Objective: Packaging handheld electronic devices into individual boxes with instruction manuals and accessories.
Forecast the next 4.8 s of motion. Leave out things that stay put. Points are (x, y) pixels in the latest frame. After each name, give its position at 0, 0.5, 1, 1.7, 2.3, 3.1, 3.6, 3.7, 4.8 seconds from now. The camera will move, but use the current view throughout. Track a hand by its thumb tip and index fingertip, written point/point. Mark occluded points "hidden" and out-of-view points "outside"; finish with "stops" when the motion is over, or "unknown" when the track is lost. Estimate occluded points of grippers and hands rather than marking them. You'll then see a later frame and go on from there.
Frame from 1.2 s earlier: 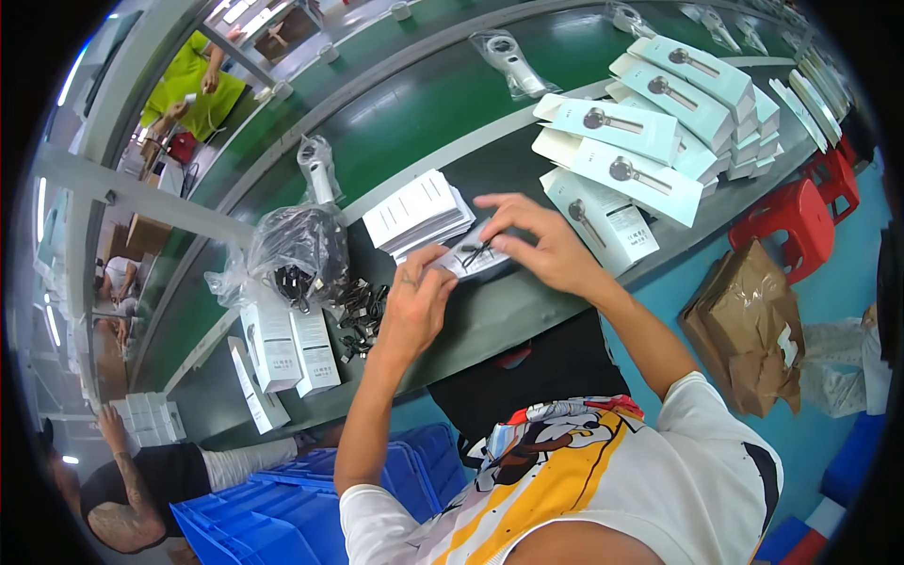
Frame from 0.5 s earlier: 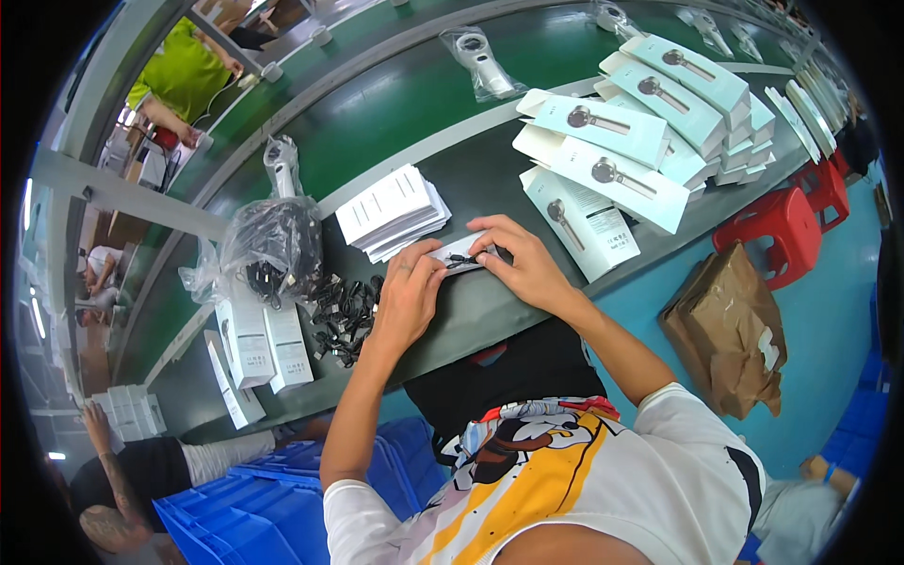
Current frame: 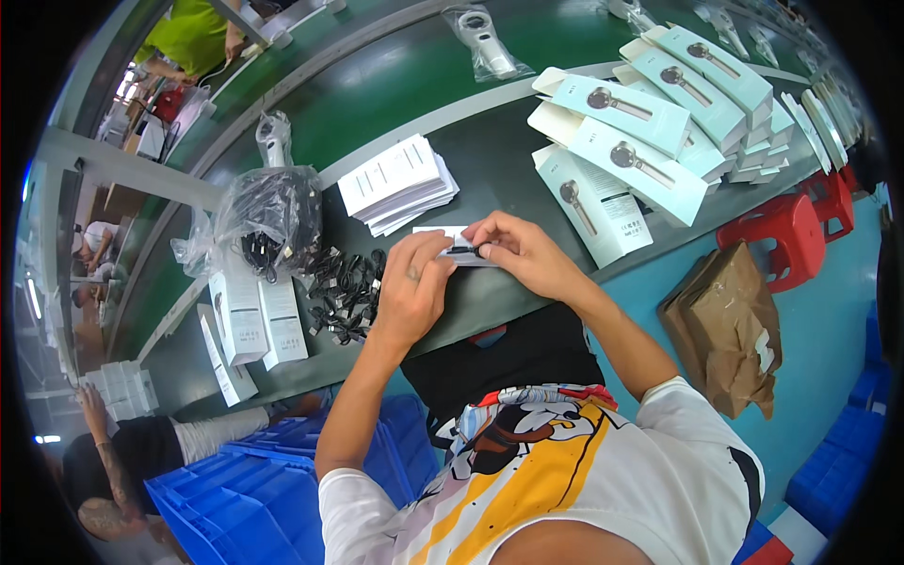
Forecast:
white instruction leaflet: (463, 254) (494, 279) (493, 272) (488, 284) (472, 259) (466, 255) (522, 222) (493, 215) hidden
coiled black USB cable: (463, 249) (472, 267) (485, 270) (479, 277) (481, 259) (481, 256) (538, 232) (514, 218) hidden
mint and white product box: (617, 109) (617, 109) (617, 109) (617, 109) (617, 109) (639, 116) (374, 162) (344, 221) (363, 297)
left hand: (448, 265)/(444, 263) (456, 290)/(455, 278) (470, 292)/(462, 283) (468, 286)/(463, 280) (568, 147)/(583, 116) (606, 136)/(667, 99) (315, 202)/(283, 176) (296, 256)/(282, 224) (335, 331)/(319, 296)
right hand: (483, 250)/(478, 244) (489, 273)/(480, 265) (498, 274)/(493, 266) (498, 298)/(497, 282) (498, 273)/(499, 265) (490, 270)/(495, 263) (543, 264)/(554, 256) (535, 250)/(538, 242) (447, 287)/(426, 283)

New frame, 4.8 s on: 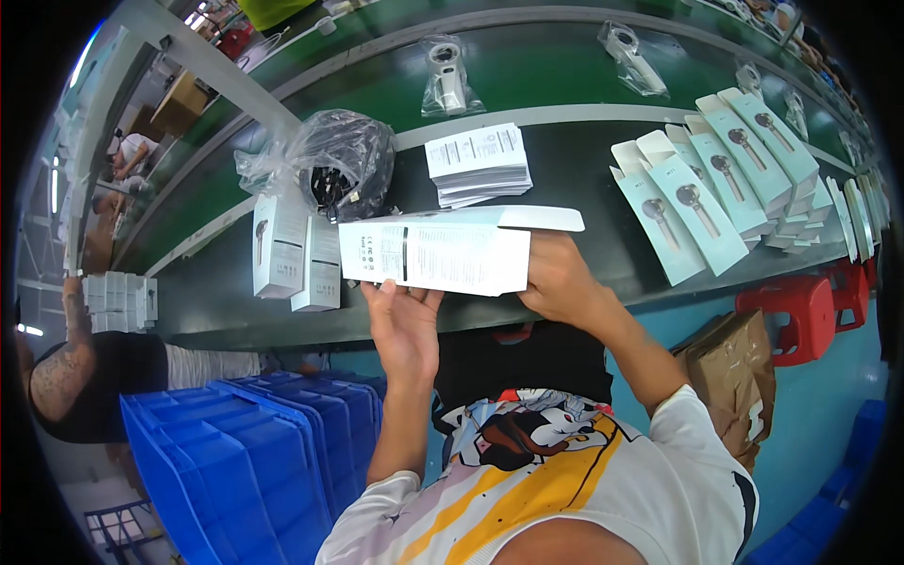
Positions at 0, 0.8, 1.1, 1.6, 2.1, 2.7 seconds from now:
mint and white product box: (438, 251) (234, 293) (236, 307) (247, 294) stops
coiled black USB cable: hidden hidden hidden (324, 249) (541, 246) (510, 261)
left hand: (389, 282)/(374, 247) (213, 357)/(227, 318) (226, 345)/(232, 329) (250, 342)/(250, 338) (500, 253)/(508, 232) (496, 252)/(504, 236)
right hand: (509, 268)/(492, 258) (423, 245)/(407, 212) (365, 286)/(360, 276) (343, 269)/(333, 256) (557, 247)/(555, 238) (529, 265)/(525, 255)

